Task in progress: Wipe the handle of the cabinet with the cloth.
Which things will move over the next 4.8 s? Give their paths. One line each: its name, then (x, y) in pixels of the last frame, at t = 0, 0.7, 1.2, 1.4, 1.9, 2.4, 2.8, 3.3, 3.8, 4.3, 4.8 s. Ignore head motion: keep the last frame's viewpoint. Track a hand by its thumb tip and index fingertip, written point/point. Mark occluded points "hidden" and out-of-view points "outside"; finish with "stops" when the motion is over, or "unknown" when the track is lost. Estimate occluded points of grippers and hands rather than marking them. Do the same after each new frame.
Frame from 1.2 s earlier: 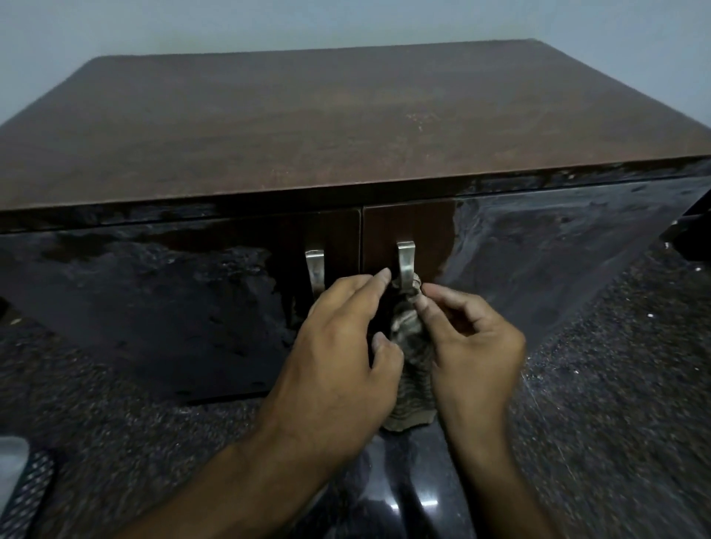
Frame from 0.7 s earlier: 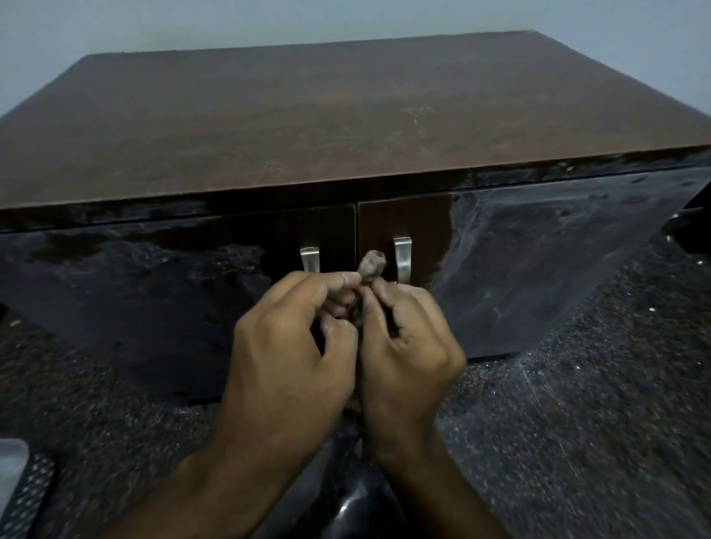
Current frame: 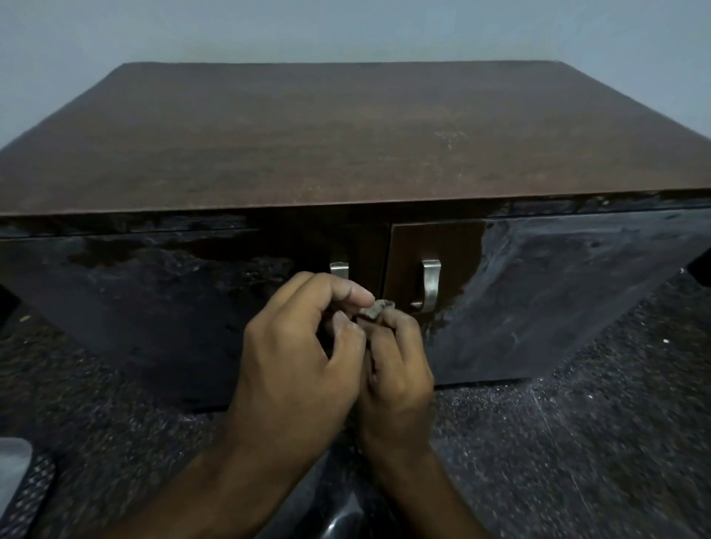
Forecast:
striped beige cloth: (377, 311) (389, 336) (344, 337) (375, 335) (402, 355) (419, 357) (421, 349) (395, 359) (363, 301) (386, 365) (366, 404)
left hand: (346, 311)/(369, 295) (360, 315)/(391, 296) (308, 309)/(332, 299) (336, 313)/(366, 283) (378, 324)/(400, 284) (416, 344)/(431, 285) (405, 337)/(426, 278) (378, 339)/(407, 302) (320, 332)/(355, 324) (370, 444)/(362, 396) (320, 388)/(353, 393)
right hand: (357, 334)/(363, 325) (423, 261)/(413, 247) (380, 255)/(368, 238) (425, 268)/(409, 250) (429, 317)/(431, 316) (432, 323)/(440, 309) (437, 321)/(440, 315) (409, 322)/(426, 325) (363, 314)/(363, 310) (408, 323)/(430, 309) (378, 377)/(338, 374)

